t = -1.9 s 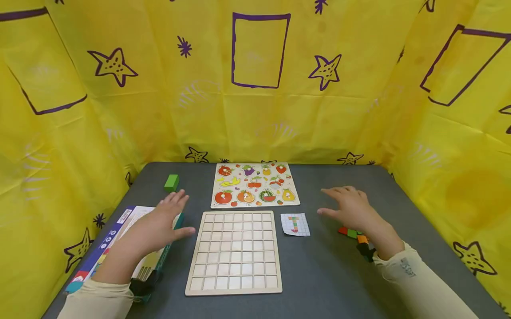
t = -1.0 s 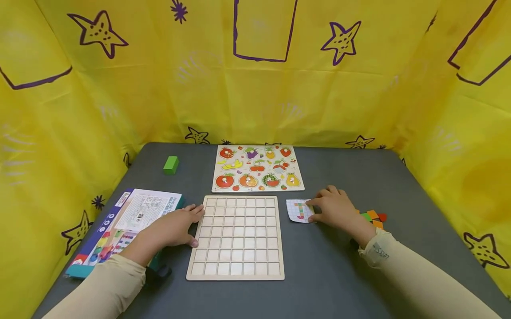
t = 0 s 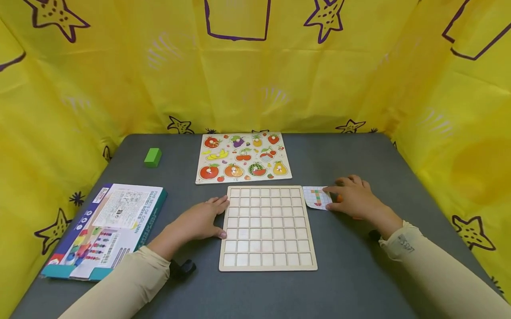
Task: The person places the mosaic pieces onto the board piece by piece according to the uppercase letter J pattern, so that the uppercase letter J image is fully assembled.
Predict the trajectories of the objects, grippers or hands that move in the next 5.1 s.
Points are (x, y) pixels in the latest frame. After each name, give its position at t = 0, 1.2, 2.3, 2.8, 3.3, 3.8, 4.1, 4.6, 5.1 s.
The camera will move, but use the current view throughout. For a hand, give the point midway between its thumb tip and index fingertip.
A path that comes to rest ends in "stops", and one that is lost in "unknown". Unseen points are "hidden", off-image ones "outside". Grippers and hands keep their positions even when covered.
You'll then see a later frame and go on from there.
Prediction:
orange square tile: hidden (360, 199) (259, 199) (254, 199) stops
orange square tile: (365, 210) (365, 210) (365, 210) (365, 210) (365, 210) (365, 210) (365, 210) (364, 207) (312, 198)
right hand: (322, 198) (362, 202) (259, 203) (252, 204) (310, 194) (370, 211) (369, 212) (368, 214) (314, 201)

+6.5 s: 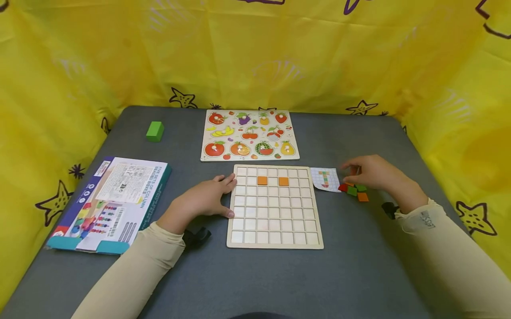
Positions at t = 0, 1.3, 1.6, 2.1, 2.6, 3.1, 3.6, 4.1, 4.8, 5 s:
green square tile: (352, 191) (352, 191) (352, 191) (352, 191) (352, 191) (352, 190) (337, 181) (274, 181) stops
right hand: (341, 176) (354, 185) (353, 184) (356, 185) (354, 185) (356, 196) (342, 186) (279, 182) (273, 185) (289, 179)

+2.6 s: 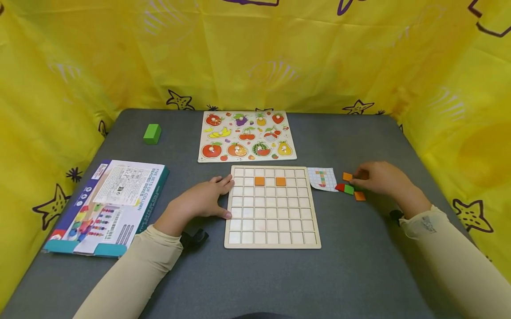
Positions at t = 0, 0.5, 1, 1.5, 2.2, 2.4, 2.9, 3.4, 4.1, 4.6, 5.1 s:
green square tile: (349, 189) (349, 189) (334, 180) (271, 181) stops
orange square tile: (347, 176) (347, 176) (347, 176) (347, 176) (347, 176) (347, 176) (347, 176) (344, 177) (287, 186) (270, 190) (270, 190)
right hand: (351, 184) (352, 195) (339, 185) (276, 183) (270, 185) (286, 179) (353, 181) (349, 181) (290, 189) (273, 193) (271, 194)

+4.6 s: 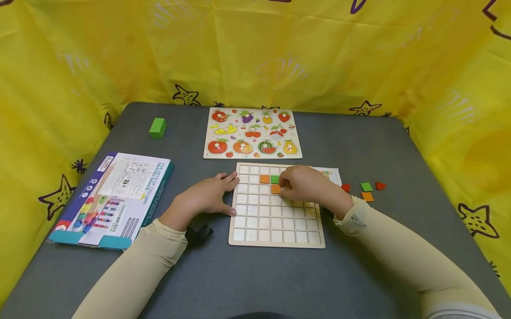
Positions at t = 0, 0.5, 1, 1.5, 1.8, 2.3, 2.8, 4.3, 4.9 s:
green square tile: (366, 186) (366, 186) (366, 186) (366, 186) (367, 187) (358, 182) (286, 196) (275, 198) (275, 198)
right hand: (278, 192) (277, 192) (352, 192) (375, 190) (371, 190) (361, 187) (290, 200) (374, 201) (369, 201)

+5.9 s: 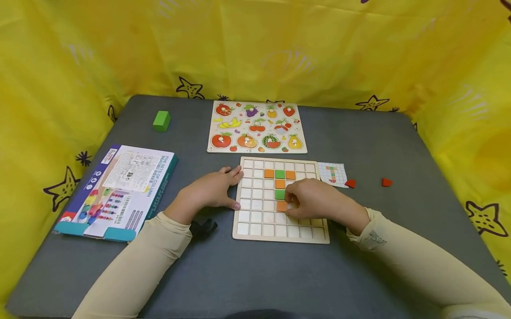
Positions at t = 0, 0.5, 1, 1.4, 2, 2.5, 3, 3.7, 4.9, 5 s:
red quarter-circle tile: (350, 183) (350, 183) (350, 183) (350, 183) (354, 187) (352, 185) (323, 199) (281, 218) stops
right hand: (288, 209) (283, 209) (335, 189) (347, 185) (354, 190) (352, 191) unknown

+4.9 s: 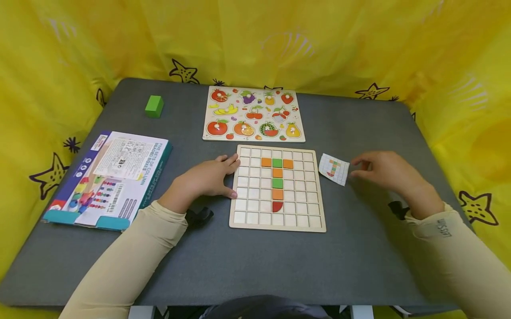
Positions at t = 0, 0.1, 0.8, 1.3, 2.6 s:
red quarter-circle tile: hidden hidden (380, 169) (376, 173) (268, 204)
right hand: (351, 172) (375, 168) (381, 175) (379, 175) (273, 207)

